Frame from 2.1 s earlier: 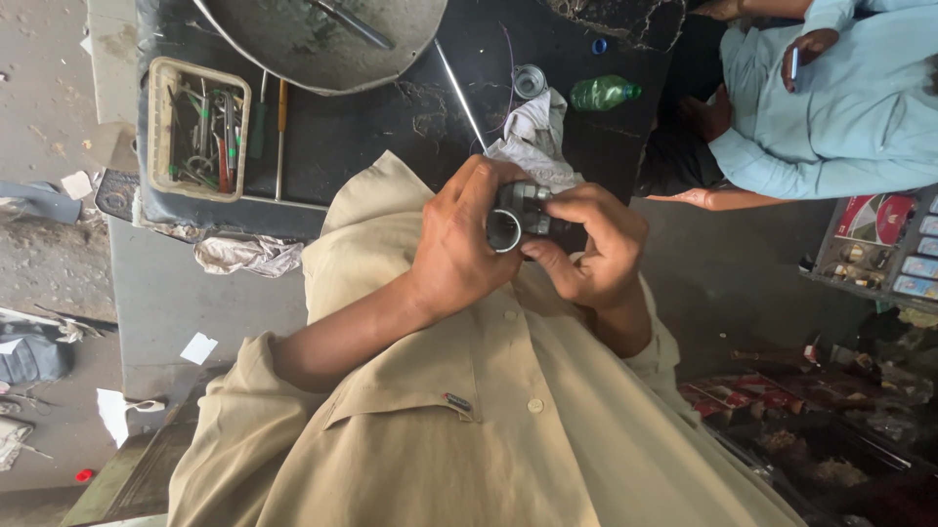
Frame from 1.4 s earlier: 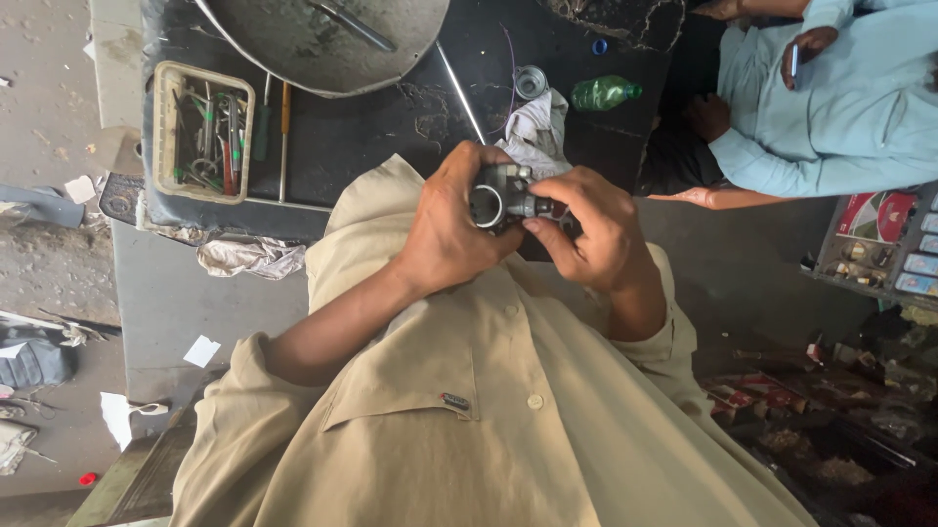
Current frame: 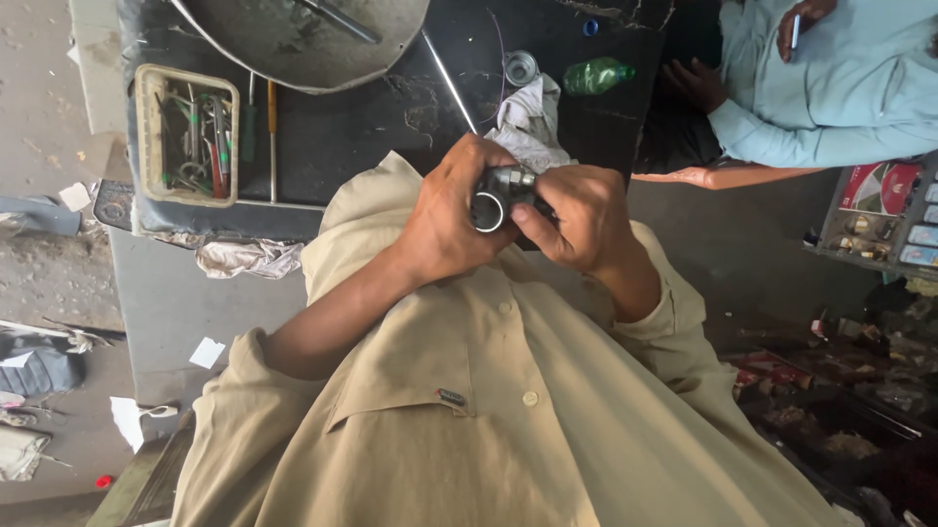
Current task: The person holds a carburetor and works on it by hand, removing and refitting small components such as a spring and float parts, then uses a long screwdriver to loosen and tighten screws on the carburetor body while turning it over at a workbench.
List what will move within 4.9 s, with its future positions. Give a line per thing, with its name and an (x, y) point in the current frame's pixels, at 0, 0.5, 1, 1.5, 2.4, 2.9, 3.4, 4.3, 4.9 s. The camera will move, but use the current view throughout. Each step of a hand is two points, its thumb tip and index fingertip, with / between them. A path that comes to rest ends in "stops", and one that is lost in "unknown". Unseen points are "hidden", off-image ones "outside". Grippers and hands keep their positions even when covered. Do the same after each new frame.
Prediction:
grey metal carburetor body: (504, 198) (509, 205) (508, 201) (500, 196) (519, 203) (521, 206) (507, 199) (496, 166) (481, 108)
left hand: (523, 221)/(508, 165) (522, 226)/(513, 170) (525, 225)/(512, 165) (521, 218)/(506, 165) (512, 222)/(519, 166) (530, 233)/(522, 169) (519, 231)/(510, 166) (522, 195)/(499, 137) (517, 117)/(485, 87)
right hand: (513, 211)/(549, 208) (516, 235)/(541, 202) (519, 228)/(551, 189) (515, 204)/(526, 208) (521, 219)/(538, 194) (522, 229)/(545, 196) (507, 224)/(535, 192) (522, 186)/(535, 159) (538, 69)/(536, 66)

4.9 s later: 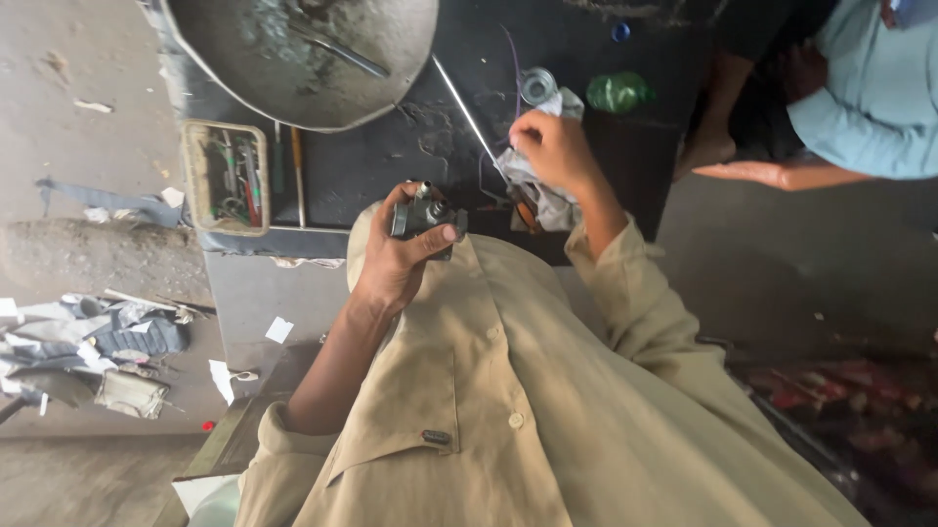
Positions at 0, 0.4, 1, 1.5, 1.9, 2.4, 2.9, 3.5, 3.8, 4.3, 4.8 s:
grey metal carburetor body: (424, 221) (418, 208) (425, 193) (443, 237) (403, 299) (395, 371) (393, 358) (367, 363) (358, 374) (355, 377) (358, 367)
small adjusting screw with spring: hidden hidden hidden (520, 187) (489, 270) (464, 369) (426, 401) (406, 385) (409, 372) (408, 368) (404, 364)
left hand: (454, 232)/(431, 195) (421, 202)/(412, 181) (434, 190)/(422, 167) (399, 214)/(441, 194) (348, 261)/(419, 261) (362, 332)/(419, 342) (374, 328)/(410, 324) (360, 348)/(376, 326) (318, 377)/(371, 330) (313, 386)/(362, 334) (313, 370)/(365, 324)
right hand: (514, 135)/(513, 130) (488, 7)/outside (504, 30)/(504, 16) (532, 195)/(530, 178) (497, 284)/(504, 266) (466, 367)/(479, 365) (433, 398)/(446, 400) (410, 391)/(422, 392) (420, 381)/(429, 379) (418, 376)/(427, 376) (403, 383)/(423, 369)

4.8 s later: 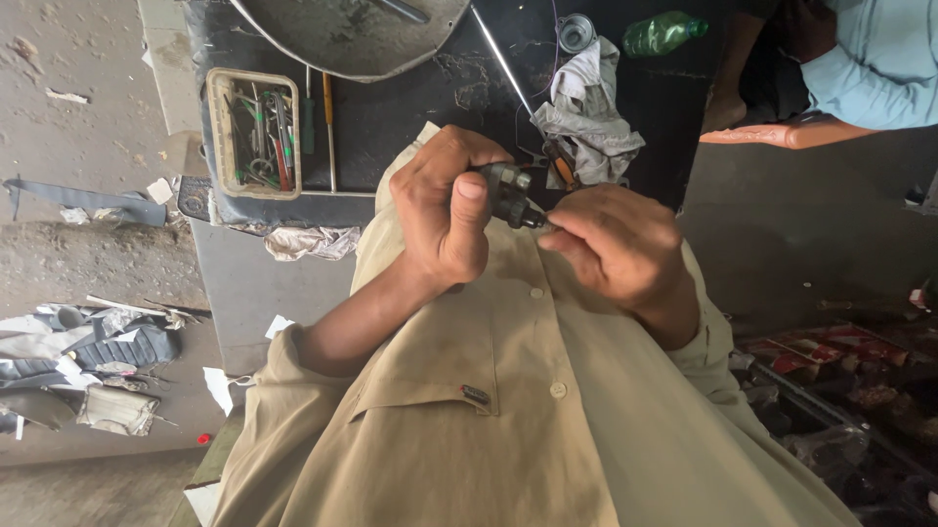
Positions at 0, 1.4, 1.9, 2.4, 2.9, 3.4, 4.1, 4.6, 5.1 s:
grey metal carburetor body: (506, 195) (518, 209) (534, 206) (530, 178) (541, 189) (551, 171) (583, 129) (628, 124) (640, 114)
small adjusting screw with spring: (536, 209) (538, 228) (538, 228) (565, 169) hidden hidden hidden hidden hidden
left hand: (476, 176)/(499, 163) (500, 191)/(510, 181) (524, 185)/(527, 180) (506, 123)/(529, 147) (518, 143)/(551, 161) (536, 142)/(542, 144) (551, 103)/(575, 98) (630, 187)/(613, 87) (643, 194)/(610, 104)
right hand: (536, 232)/(559, 213) (546, 244)/(548, 228) (542, 242)/(551, 233) (587, 197)/(591, 160) (604, 156)/(596, 129) (607, 150)/(599, 134) (611, 135)/(605, 76) (663, 128)/(672, 55) (668, 121)/(643, 61)

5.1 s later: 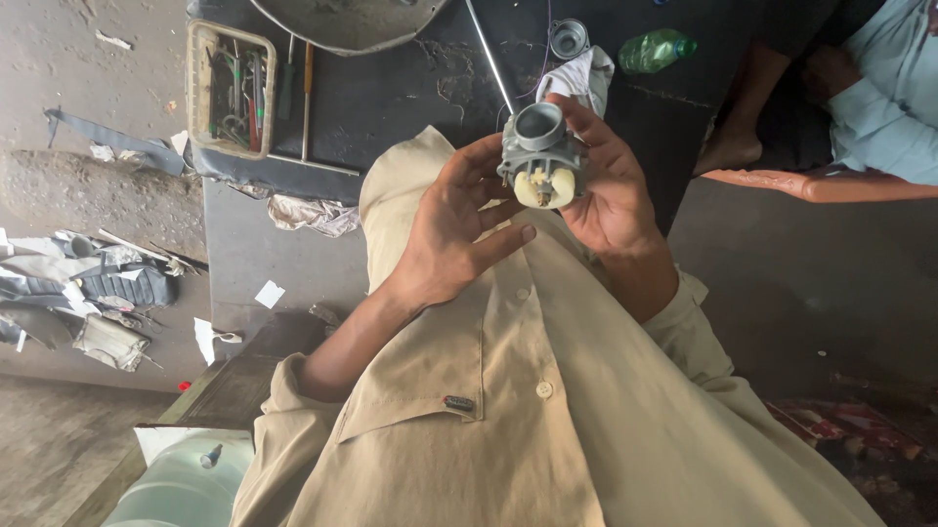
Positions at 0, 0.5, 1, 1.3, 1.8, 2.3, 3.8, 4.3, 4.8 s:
grey metal carburetor body: (541, 154) (553, 164) (547, 170) (555, 177) (554, 185) (519, 188) (474, 134) (475, 165) (467, 201)
round metal float bowl: (569, 40) (569, 40) (569, 40) (569, 40) (569, 40) (569, 40) (598, 38) (597, 124) (578, 192)
left hand: (528, 235)/(510, 139) (540, 243)/(510, 150) (535, 236)/(499, 148) (538, 244)/(504, 154) (520, 230)/(507, 153) (438, 164)/(468, 123) (437, 79)/(487, 108) (440, 105)/(494, 143) (436, 135)/(487, 178)
right hand: (572, 164)/(556, 100) (584, 177)/(557, 120) (579, 191)/(552, 164) (583, 191)/(550, 153) (579, 196)/(553, 132) (557, 178)/(515, 151) (573, 49)/(615, 8) (562, 151)/(648, 71) (627, 195)/(601, 159)

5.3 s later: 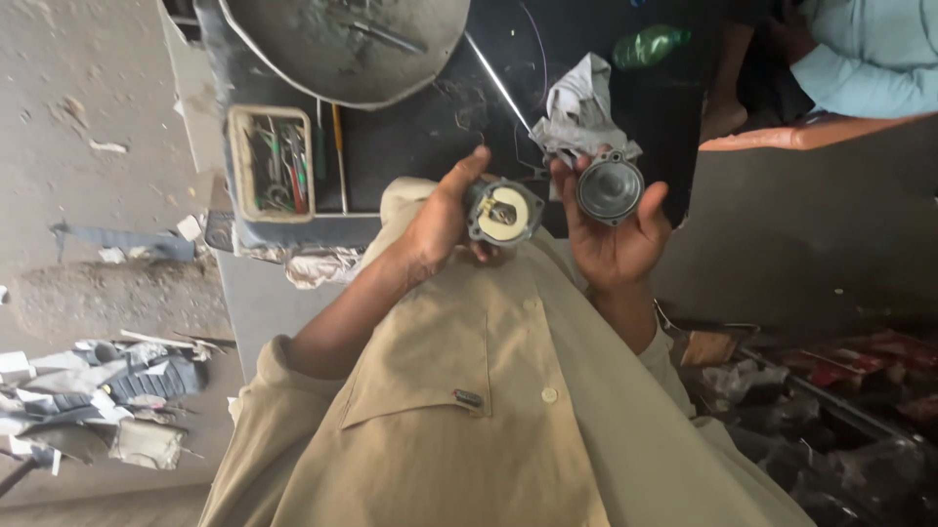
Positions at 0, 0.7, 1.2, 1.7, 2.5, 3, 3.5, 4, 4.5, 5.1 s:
grey metal carburetor body: (503, 212) (510, 230) (496, 238) (493, 237) (487, 234) (482, 236) (483, 225) (479, 221) (479, 208) (473, 194)
round metal float bowl: (610, 189) (579, 206) (505, 238) (500, 237) (498, 243) (491, 247) (492, 237) (491, 230) (491, 216) (485, 197)
left hand: (477, 147)/(516, 204) (479, 166)/(490, 244) (475, 165)/(483, 250) (479, 166)/(488, 247) (503, 215)/(503, 234) (502, 228)/(505, 217) (502, 197)/(496, 230) (500, 190)/(495, 225) (495, 177)/(494, 208) (485, 162)/(486, 180)
right hand: (662, 189)/(598, 162) (601, 224)/(609, 134) (515, 277)/(518, 179) (513, 273)/(512, 178) (507, 281)/(515, 171) (511, 277)/(521, 183) (511, 265)/(524, 170) (516, 263)/(528, 165) (497, 259)/(513, 158) (497, 207)/(489, 155)

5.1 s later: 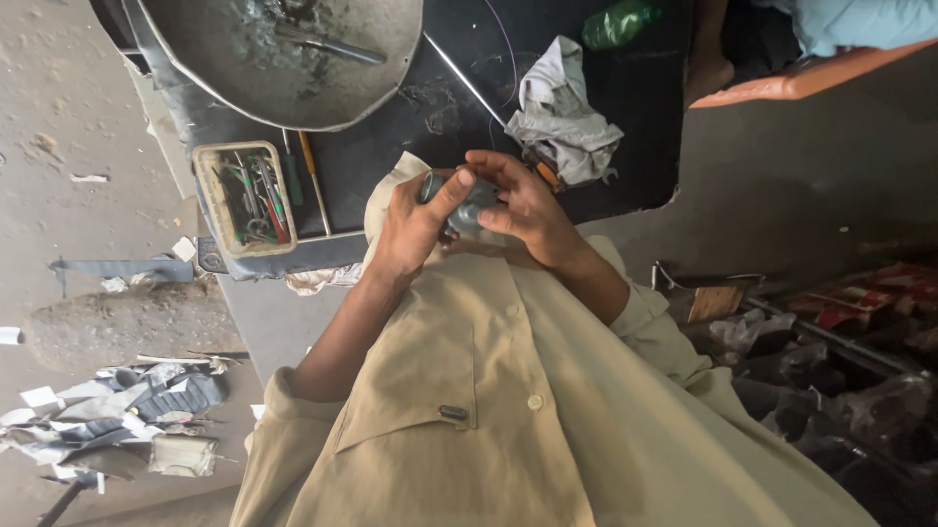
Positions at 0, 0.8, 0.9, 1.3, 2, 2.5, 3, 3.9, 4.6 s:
grey metal carburetor body: (459, 203) (419, 114) (413, 98) (401, 79) (450, 147) (454, 189) (446, 177) (390, 77) (417, 54)
round metal float bowl: (471, 209) (434, 112) (427, 96) (416, 77) (466, 147) (472, 189) (460, 177) (404, 72) (428, 44)
small metal screw: hidden hidden hidden hidden (504, 117) (499, 172) hidden hidden hidden
left hand: (466, 174)/(471, 185) (427, 96)/(432, 97) (416, 75)/(429, 81) (411, 62)/(413, 62) (463, 136)/(462, 122) (466, 181)/(471, 163) (451, 169)/(458, 153) (392, 56)/(392, 59) (411, 35)/(417, 28)
right hand: (484, 216)/(470, 158) outside outside outside (517, 113)/(522, 103) (519, 173)/(507, 164) (520, 167)/(524, 132) outside (457, 80)/(466, 70)

